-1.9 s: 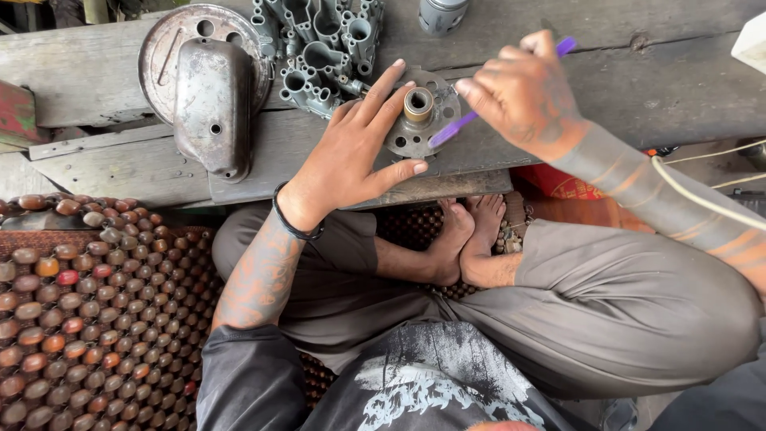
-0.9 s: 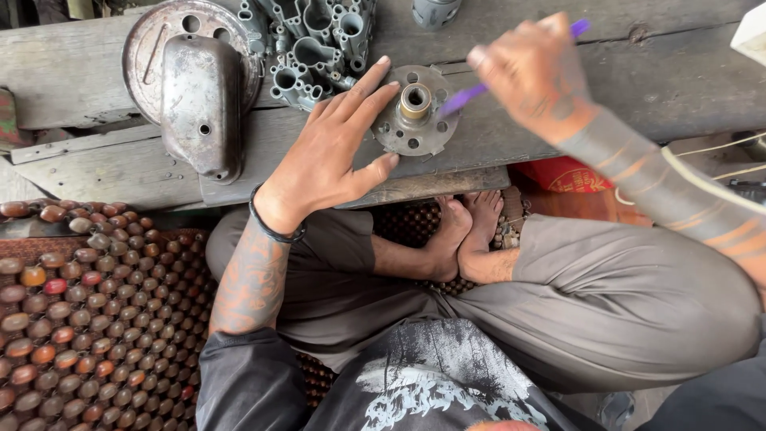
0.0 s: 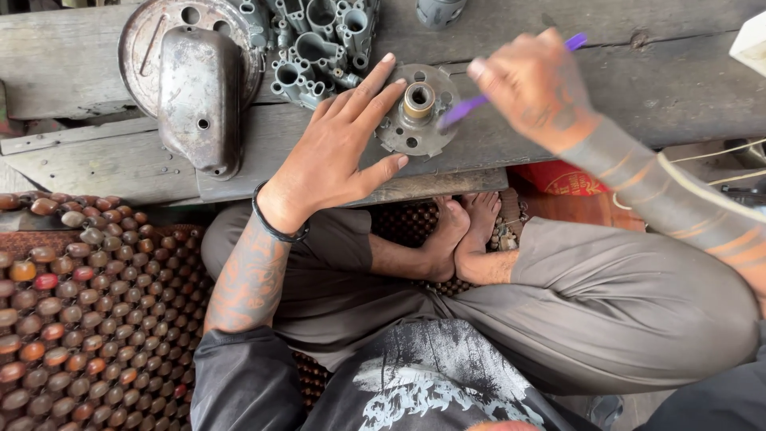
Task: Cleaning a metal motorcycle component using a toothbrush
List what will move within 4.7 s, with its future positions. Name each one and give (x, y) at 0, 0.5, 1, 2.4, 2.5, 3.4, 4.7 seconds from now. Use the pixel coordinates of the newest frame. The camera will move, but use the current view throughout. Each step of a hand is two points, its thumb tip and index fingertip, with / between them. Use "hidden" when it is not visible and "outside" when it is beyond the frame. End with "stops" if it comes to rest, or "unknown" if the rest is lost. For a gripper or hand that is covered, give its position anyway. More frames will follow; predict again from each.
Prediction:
purple toothbrush: (505, 87) (499, 92) (515, 69) (507, 87) (498, 94) stops
right hand: (473, 67)/(499, 94) (468, 71)/(484, 92) (497, 41)/(526, 82) (466, 66)/(489, 86) (460, 77)/(493, 103) (458, 84)/(485, 107) (462, 80)/(481, 99)

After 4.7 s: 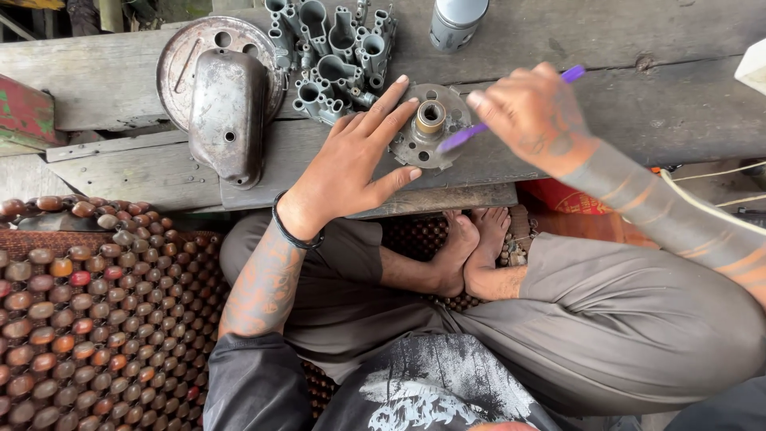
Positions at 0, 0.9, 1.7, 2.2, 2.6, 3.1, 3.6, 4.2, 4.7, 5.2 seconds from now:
purple toothbrush: (503, 115) (500, 131) (519, 98) (504, 116) (529, 92) (514, 110) (513, 108) (520, 104) (536, 83) (505, 106)
right hand: (473, 98)/(491, 116) (471, 113)/(495, 133) (498, 72)/(525, 108) (477, 98)/(500, 121) (506, 68)/(534, 98) (481, 93)/(503, 110) (482, 89)/(501, 109) (490, 83)/(514, 111) (513, 55)/(544, 92) (475, 82)/(499, 110)

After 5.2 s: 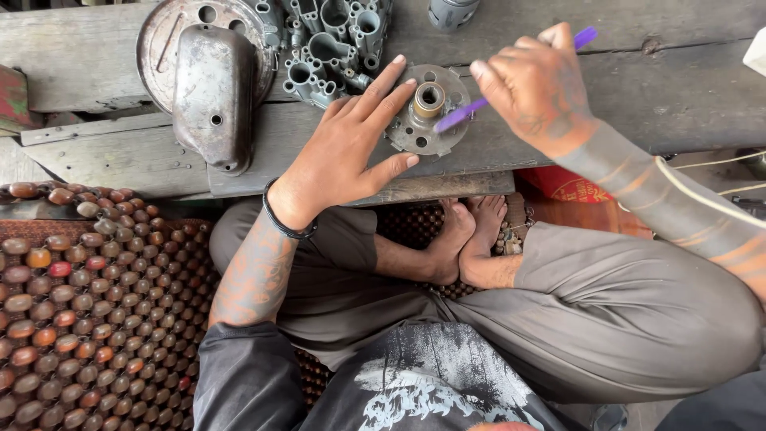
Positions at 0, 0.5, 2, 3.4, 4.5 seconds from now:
purple toothbrush: (505, 87) (530, 65) (534, 58) (502, 102) (534, 75)
right hand: (474, 61)/(499, 92) (503, 35)/(522, 66) (505, 31)/(538, 66) (461, 84)/(487, 97) (505, 45)/(539, 81)

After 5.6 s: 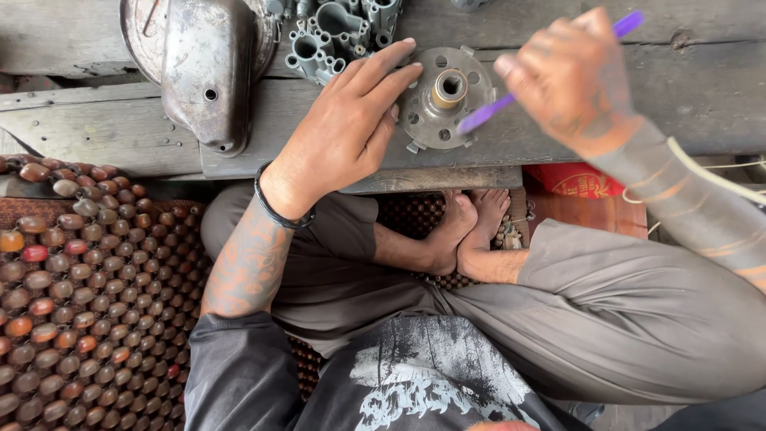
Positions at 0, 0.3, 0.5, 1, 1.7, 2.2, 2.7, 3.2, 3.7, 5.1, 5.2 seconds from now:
purple toothbrush: (541, 81) (536, 84) (555, 68) (553, 59) (548, 71) (545, 70) (529, 87) (539, 76) (540, 72) (532, 95) (543, 83)
left hand: (389, 118)/(416, 67) (389, 120)/(419, 71) (402, 126)/(419, 68) (430, 140)/(426, 61) stops
right hand: (500, 55)/(534, 85) (494, 60)/(523, 83) (516, 37)/(538, 64) (520, 28)/(556, 67) (514, 39)/(547, 76) (509, 40)/(541, 76) (492, 63)/(517, 85) (501, 48)/(529, 78) (504, 44)/(537, 77) (484, 75)/(519, 90) (507, 52)/(537, 73)

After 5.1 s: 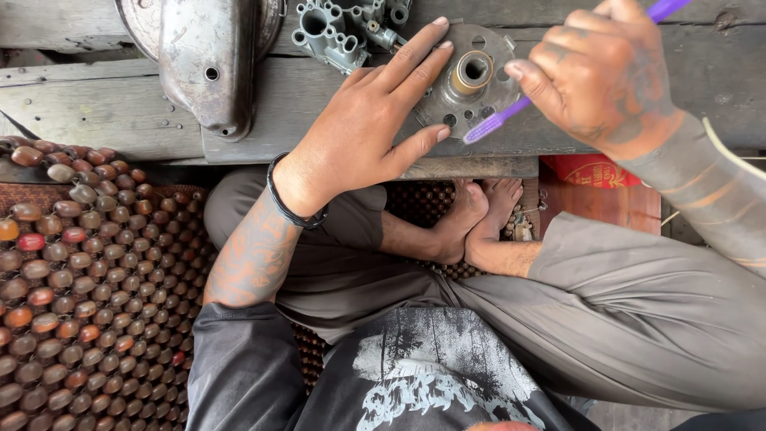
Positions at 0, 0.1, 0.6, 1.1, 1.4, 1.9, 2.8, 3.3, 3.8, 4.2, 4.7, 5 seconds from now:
purple toothbrush: (560, 79) (573, 66) (564, 75) (563, 80) (564, 76) (586, 58) (599, 56) (596, 63) (578, 81) (587, 68) (580, 82) (582, 78)
left hand: (442, 133)/(444, 43) (443, 130)/(446, 42) (443, 132)/(444, 44) (443, 132)/(445, 43) (443, 130)/(445, 44) (444, 131)/(446, 44) (435, 129)/(446, 49) (436, 117)/(441, 43) (422, 103)/(445, 50) stops
right hand: (509, 56)/(545, 74) (536, 30)/(567, 54) (516, 53)/(553, 69) (512, 55)/(546, 71) (512, 51)/(546, 71) (548, 20)/(586, 66) (560, 17)/(604, 70) (560, 25)/(606, 76) (536, 50)/(562, 79) (554, 35)/(595, 79) (539, 54)/(565, 81) (543, 49)/(582, 87)

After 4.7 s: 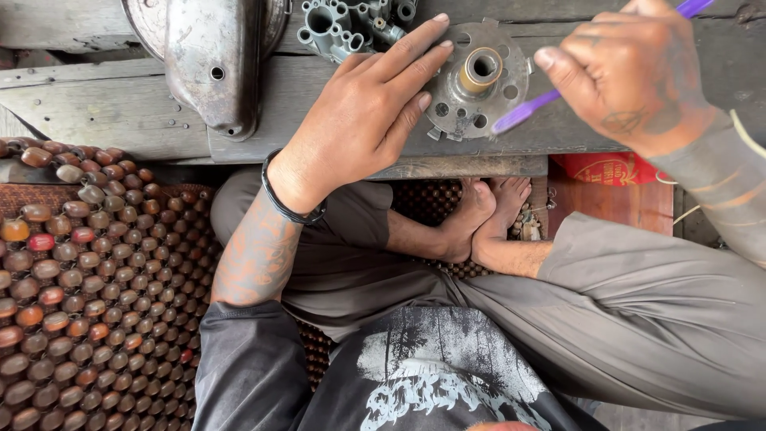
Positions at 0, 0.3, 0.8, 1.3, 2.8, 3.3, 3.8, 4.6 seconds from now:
purple toothbrush: (589, 74) (591, 70) (594, 71) (606, 62) (606, 49) (573, 60) (569, 65) (593, 34)
left hand: (424, 101)/(447, 44) (423, 102)/(444, 47) (422, 102)/(445, 46) (422, 102)/(445, 46) (423, 103)/(447, 47) (424, 95)/(445, 43) (425, 98)/(446, 44) (441, 108)/(444, 44)
right hand: (545, 46)/(573, 74) (550, 41)/(591, 79) (555, 41)/(594, 79) (569, 31)/(609, 68) (577, 10)/(627, 60) (541, 23)/(582, 54) (531, 29)/(576, 59) outside/(620, 29)

